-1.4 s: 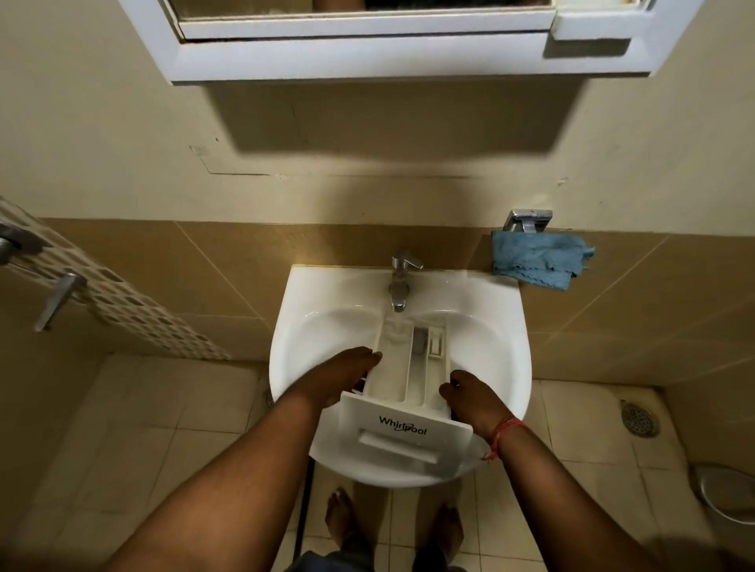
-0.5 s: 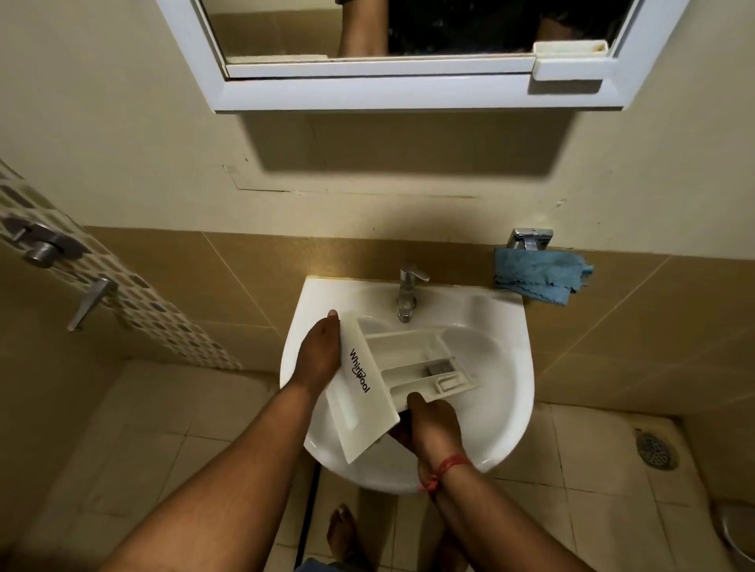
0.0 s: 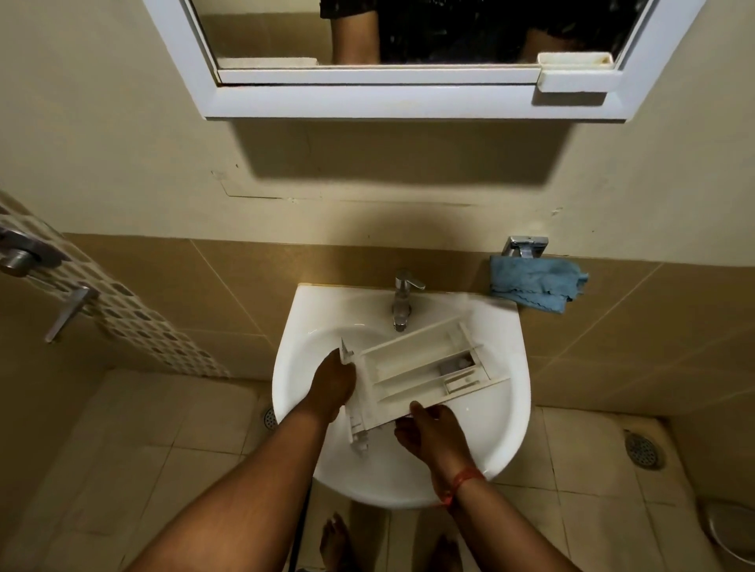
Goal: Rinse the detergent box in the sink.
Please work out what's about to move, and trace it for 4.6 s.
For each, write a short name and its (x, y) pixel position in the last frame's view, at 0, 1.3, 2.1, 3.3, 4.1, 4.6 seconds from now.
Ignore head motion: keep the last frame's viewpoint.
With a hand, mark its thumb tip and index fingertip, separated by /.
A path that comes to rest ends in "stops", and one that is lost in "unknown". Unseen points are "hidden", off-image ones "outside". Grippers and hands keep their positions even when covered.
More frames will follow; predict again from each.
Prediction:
white Whirlpool detergent drawer: (415, 375) (403, 388) (385, 395) (398, 383) (418, 380) (409, 384)
left hand: (350, 363)/(362, 350) (366, 368)/(368, 367) (331, 342)/(341, 370) (338, 370)/(327, 382) (342, 379)/(350, 368) (340, 376)/(349, 363)
right hand: (412, 407)/(408, 412) (422, 409)/(437, 373) (430, 420)/(420, 366) (448, 372)/(444, 367) (360, 340)/(354, 339) (357, 410)/(361, 361)

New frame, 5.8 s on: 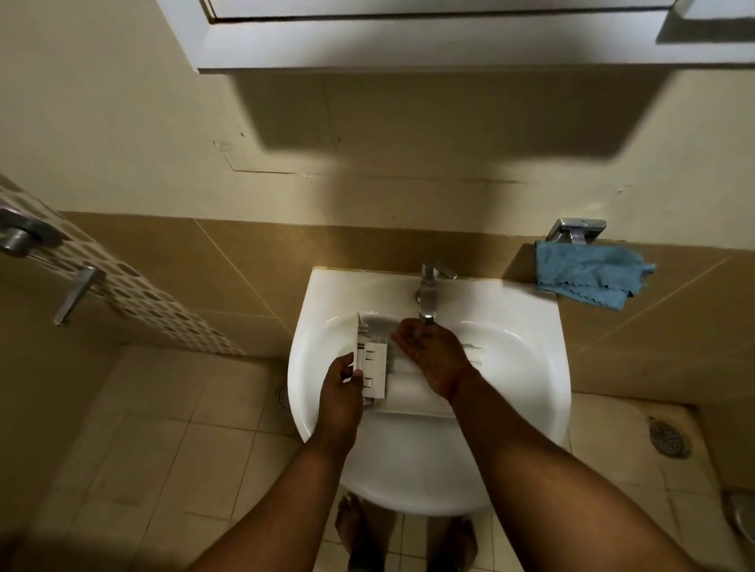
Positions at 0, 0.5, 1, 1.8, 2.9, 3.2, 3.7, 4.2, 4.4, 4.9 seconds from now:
white Whirlpool detergent drawer: (410, 380) (412, 377) (407, 386) (414, 379) (407, 384) (426, 380) (425, 379) (410, 379) (395, 377) (405, 346)
left hand: (355, 373)/(357, 358) (353, 372)/(356, 358) (355, 372)/(362, 362) (357, 372)/(361, 361) (358, 373)/(364, 359) (359, 373)/(370, 360) (362, 370)/(366, 357) (344, 366)/(355, 350) (339, 356)/(350, 345) (394, 390)/(413, 361)
right hand: (419, 337)/(407, 334) (415, 395)/(437, 363) (407, 333)/(398, 328) (435, 342)/(428, 332) (410, 322)/(404, 316) (357, 376)/(357, 360) (405, 370)/(396, 358) (441, 342)/(437, 336) (439, 337)/(436, 335) (451, 307)/(432, 322)

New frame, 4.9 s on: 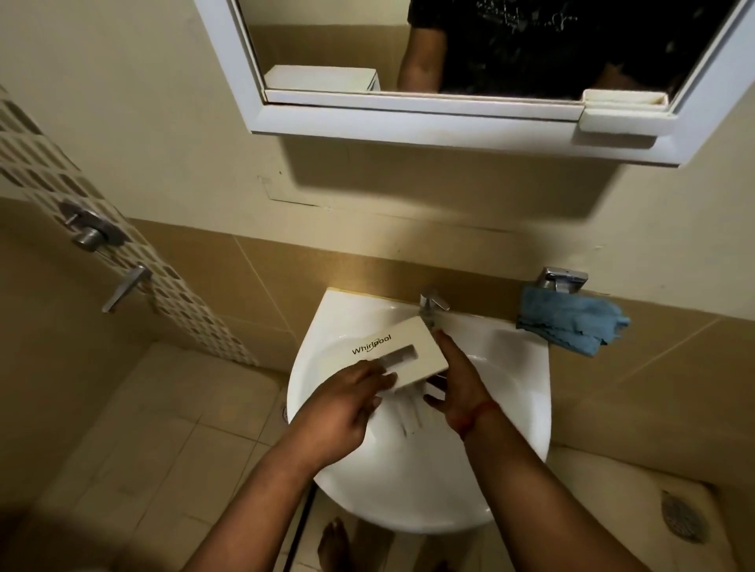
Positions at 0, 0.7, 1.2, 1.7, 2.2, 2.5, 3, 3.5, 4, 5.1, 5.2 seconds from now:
white Whirlpool detergent drawer: (389, 361) (399, 387) (379, 419) (372, 422) (401, 397) (422, 389) (399, 385) (410, 385) (388, 383) (396, 397) (402, 396)
left hand: (373, 398)/(393, 375) (345, 364)/(361, 361) (353, 388)/(361, 382) (322, 391)/(329, 391) (347, 370)/(361, 377) (364, 362)/(379, 359) (348, 344)/(368, 351) (346, 356)/(366, 379) (327, 358)/(331, 392) (347, 369)/(351, 337) (342, 367)/(345, 336)
right hand: (434, 333)/(417, 344) (447, 387)/(437, 375) (446, 360)/(433, 362) (413, 355)/(414, 355) (458, 327)/(462, 331) (363, 361)/(357, 365) (407, 378)/(438, 350) (428, 330)/(459, 309) (416, 320)/(422, 308) (453, 399)/(461, 357) (456, 402)/(471, 356)

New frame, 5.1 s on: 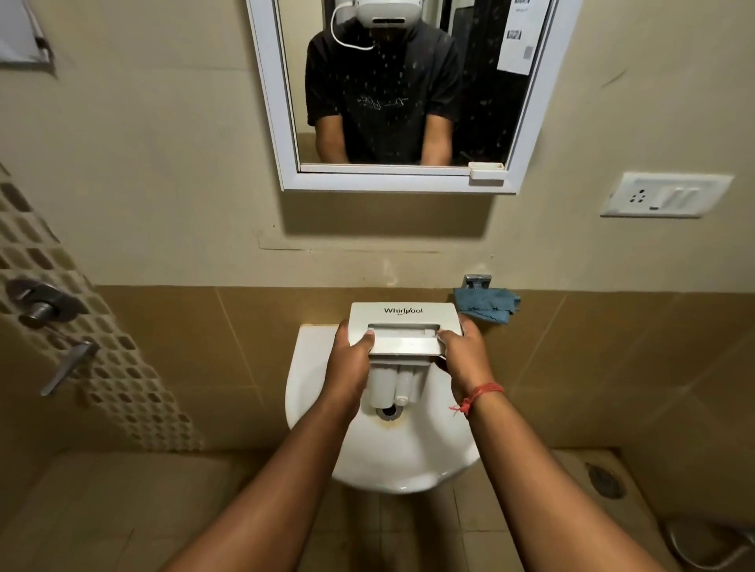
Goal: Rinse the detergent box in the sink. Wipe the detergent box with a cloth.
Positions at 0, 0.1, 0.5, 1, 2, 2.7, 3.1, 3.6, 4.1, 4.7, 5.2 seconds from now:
white Whirlpool detergent drawer: (402, 346) (406, 343) (427, 338) (441, 333) (426, 316) (423, 321) (414, 348) (398, 361) (387, 367) (206, 476) hidden
blue cloth: (487, 303) (487, 303) (487, 303) (487, 303) (487, 303) (487, 303) (487, 303) (476, 302) (470, 304) (318, 403) outside
left hand: (369, 330)/(365, 313) (366, 329)/(359, 315) (381, 307)/(368, 306) (391, 302)/(379, 302) (374, 286)/(368, 284) (378, 303)/(368, 294) (368, 348)/(357, 336) (363, 365)/(348, 353) (351, 374)/(337, 360) (132, 522)/(113, 493) unknown
right hand: (438, 337)/(436, 313) (441, 337)/(441, 311) (457, 322)/(457, 301) (483, 298)/(474, 294) (483, 271)/(466, 273) (482, 280)/(471, 280) (470, 310)/(455, 312) (488, 323)/(486, 294) (487, 302)/(482, 300) (309, 401)/(299, 390) outside

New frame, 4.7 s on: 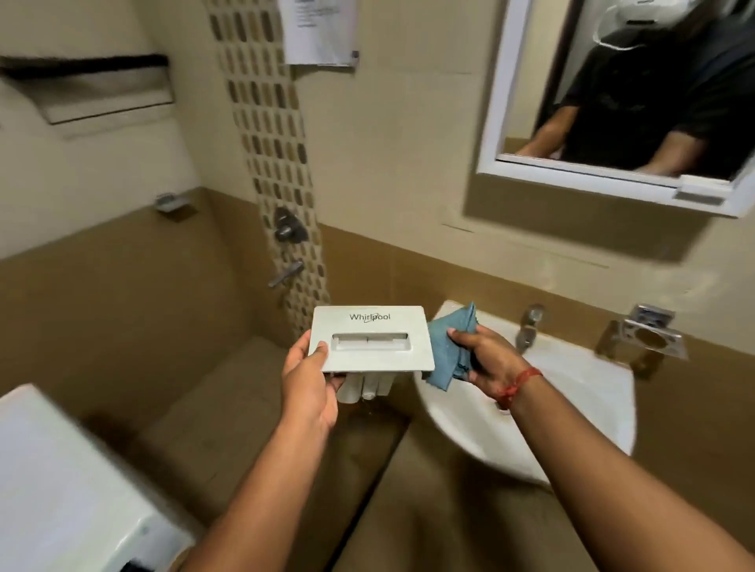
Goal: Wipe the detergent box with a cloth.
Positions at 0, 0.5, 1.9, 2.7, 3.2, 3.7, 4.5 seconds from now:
white Whirlpool detergent drawer: (369, 347) outside outside outside outside outside outside
blue cloth: (451, 346) (121, 386) outside outside outside outside outside
left hand: (327, 348)/(322, 330) outside outside outside unknown
right hand: (447, 335)/(441, 326) (147, 370)/(142, 354) outside outside outside outside outside

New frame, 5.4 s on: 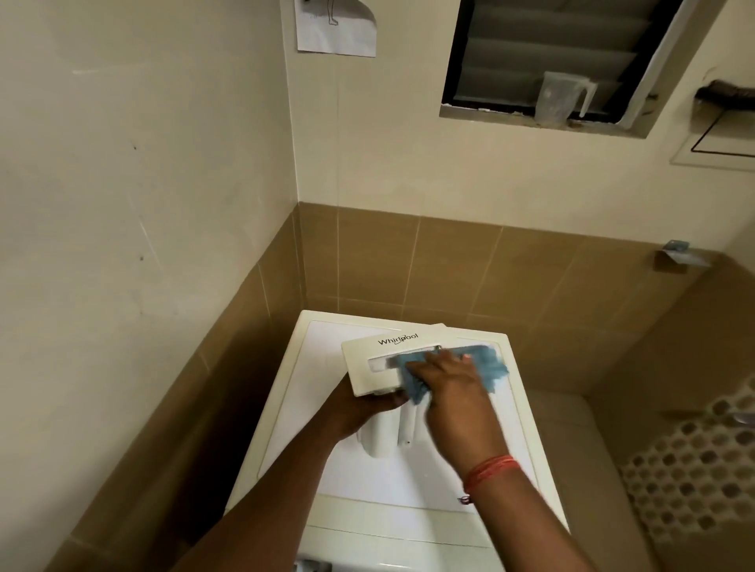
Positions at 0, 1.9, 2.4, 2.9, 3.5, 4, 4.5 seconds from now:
white Whirlpool detergent drawer: (396, 373) (387, 386) (390, 387) (392, 388) (404, 385) (405, 382) (404, 390)
blue cloth: (451, 367) (407, 342) (384, 384) (405, 358) (415, 345) (461, 373) (399, 352)
right hand: (437, 401)/(409, 373) (382, 366)/(374, 351) (378, 398)/(350, 366) (418, 365)/(405, 353) (425, 367)/(412, 351) (489, 387)/(454, 359) (393, 370)/(377, 357)

